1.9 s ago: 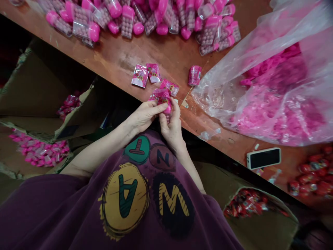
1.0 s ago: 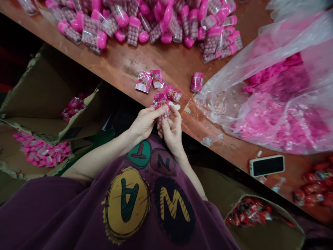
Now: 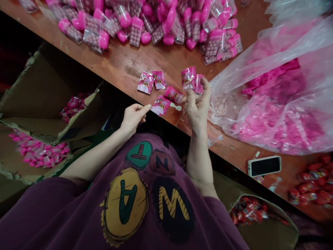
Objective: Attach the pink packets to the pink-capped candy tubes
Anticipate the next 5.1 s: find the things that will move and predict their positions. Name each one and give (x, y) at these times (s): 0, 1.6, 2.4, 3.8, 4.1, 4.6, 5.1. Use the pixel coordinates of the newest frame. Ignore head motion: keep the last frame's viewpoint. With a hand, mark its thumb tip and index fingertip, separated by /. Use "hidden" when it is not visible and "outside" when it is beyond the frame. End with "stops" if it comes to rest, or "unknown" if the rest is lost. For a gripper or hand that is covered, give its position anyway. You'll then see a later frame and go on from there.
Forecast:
pink-capped candy tube: (189, 78) (197, 73) stops
pink-capped candy tube: hidden hidden (167, 55) (167, 118) (166, 122) (164, 124) (162, 118)
pink printed packet: (189, 76) (198, 72) stops
pink printed packet: (146, 83) (143, 81) (139, 84) (163, 109) (164, 111) (162, 110) (159, 106)
left hand: (154, 104)/(148, 113) (143, 81)/(139, 92) (140, 81)/(135, 92) (162, 103)/(159, 110) (168, 107)/(164, 117) (170, 109)/(165, 122) (170, 110)/(166, 119)
right hand: (189, 92)/(196, 79) (160, 73)/(152, 68) (163, 38)/(155, 38) (167, 119)/(169, 112) (167, 120)/(166, 112) (165, 122)/(162, 108) (163, 123)/(167, 109)

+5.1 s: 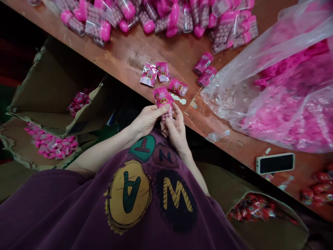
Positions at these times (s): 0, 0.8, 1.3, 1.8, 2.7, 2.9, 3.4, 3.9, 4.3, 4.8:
pink-capped candy tube: (166, 112) (167, 106) (191, 60) stops
pink-capped candy tube: hidden hidden hidden hidden hidden (182, 22) (181, 79) (176, 114) (185, 109) (183, 112)
pink printed packet: (163, 99) (167, 102) (192, 59) stops
pink printed packet: (161, 97) (161, 97) (166, 102) (167, 98) (141, 82) (139, 80) (143, 78) (159, 92) (165, 105) (162, 109)
left hand: (173, 103)/(169, 112) (175, 105)/(168, 114) (163, 100)/(159, 111) (164, 103)/(163, 108) (144, 83)/(142, 95) (141, 80)/(141, 91) (146, 78)/(143, 85) (162, 90)/(154, 100) (168, 107)/(162, 113) (167, 107)/(160, 114)
right hand: (166, 116)/(171, 102) (163, 113)/(168, 97) (187, 78)/(194, 64) unknown

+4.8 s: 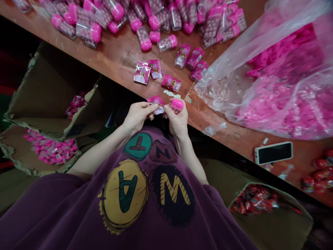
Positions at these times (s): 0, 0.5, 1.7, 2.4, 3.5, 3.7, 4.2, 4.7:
pink-capped candy tube: (177, 106) (178, 106) hidden (164, 108) (160, 111) (162, 109) stops
pink printed packet: (157, 105) (159, 107) (154, 101) (153, 100) (152, 95) (154, 96) stops
left hand: (161, 103)/(155, 110) (162, 101)/(159, 109) (154, 94)/(151, 105) (155, 94)/(154, 103) (159, 97)/(158, 108) (161, 100)/(158, 109) (161, 100)/(159, 107) (166, 104)/(164, 110)

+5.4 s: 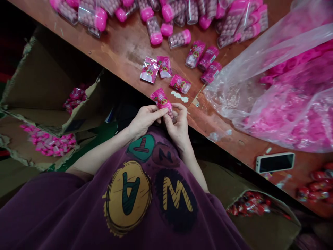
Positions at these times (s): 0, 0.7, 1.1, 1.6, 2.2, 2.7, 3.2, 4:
pink-capped candy tube: (167, 110) (165, 109) (164, 105) (194, 59) (195, 65) (196, 69) stops
pink-capped candy tube: (154, 31) (154, 31) (154, 31) (154, 31) (163, 30) (221, 94) (187, 103) (196, 109)
pink printed packet: (161, 99) (163, 103) (163, 102) (194, 57) (195, 64) (195, 69) stops
pink printed packet: (164, 67) (164, 67) (164, 67) (164, 67) (164, 67) (164, 67) (168, 67) (177, 100)
left hand: (171, 107)/(167, 114) (171, 110)/(164, 120) (172, 107)/(164, 120) (167, 98)/(169, 102) (149, 85)/(152, 87) (156, 84)/(161, 70) (168, 72)/(169, 75) (169, 96)/(169, 102)
right hand: (163, 114)/(170, 105) (168, 111)/(168, 102) (170, 107)/(164, 102) (189, 61)/(193, 48) (161, 34)/(161, 26) (208, 83)/(211, 99) (182, 96)/(188, 100) (181, 104)/(186, 101)

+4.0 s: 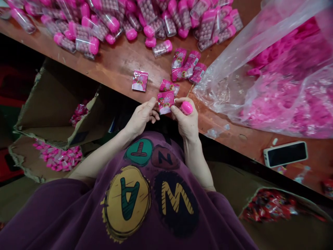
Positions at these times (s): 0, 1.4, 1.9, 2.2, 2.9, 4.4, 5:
pink-capped candy tube: (186, 108) (177, 112) (177, 113) (175, 116) (168, 116) stops
pink printed packet: (166, 102) (163, 108) (162, 111) (154, 104) (154, 102) (160, 102) (159, 104)
left hand: (157, 100)/(161, 106) (166, 107)/(160, 115) (166, 104)/(159, 114) (156, 97)/(149, 108) (155, 96)/(150, 108) (171, 105)/(164, 115) (171, 106)/(164, 115)
right hand: (170, 106)/(176, 102) (163, 109)/(171, 106) (166, 107)/(170, 105) (168, 112)/(169, 108) (167, 112)/(167, 106) (165, 114)/(163, 101) (165, 116)/(168, 104)

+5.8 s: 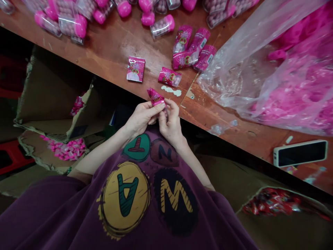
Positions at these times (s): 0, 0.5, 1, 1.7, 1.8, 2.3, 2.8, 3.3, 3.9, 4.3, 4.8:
pink-capped candy tube: (162, 109) (163, 108) (163, 106) (165, 106) (166, 105) (167, 91) (186, 76) stops
pink-capped candy tube: (162, 26) (162, 26) (162, 26) (162, 26) (162, 26) (162, 26) (162, 26) (161, 26) (169, 82) (183, 112) (187, 109)
pink printed packet: (156, 97) (159, 92) (158, 94) (165, 99) (166, 99) (167, 83) (186, 74) stops
pink printed packet: (136, 69) (136, 69) (136, 69) (136, 69) (136, 69) (136, 69) (136, 69) (140, 68) (145, 79) (166, 115) (171, 107)
left hand: (169, 102)/(163, 111) (172, 103)/(165, 112) (168, 98)/(162, 111) (168, 101)/(163, 110) (169, 100)/(165, 110) (168, 82)/(165, 102) (164, 79)/(168, 87) (141, 85)/(149, 77) (142, 93)/(147, 85) (162, 114)/(162, 110) (177, 106)/(164, 112)
right hand: (160, 112)/(164, 100) (164, 112)/(168, 101) (159, 115)/(166, 103) (164, 109)/(169, 102) (165, 108)/(171, 100) (167, 97)/(169, 85) (186, 79)/(195, 64) (153, 13)/(168, 19) (159, 66)/(170, 60) (170, 111)/(181, 100) (174, 107)/(184, 97)

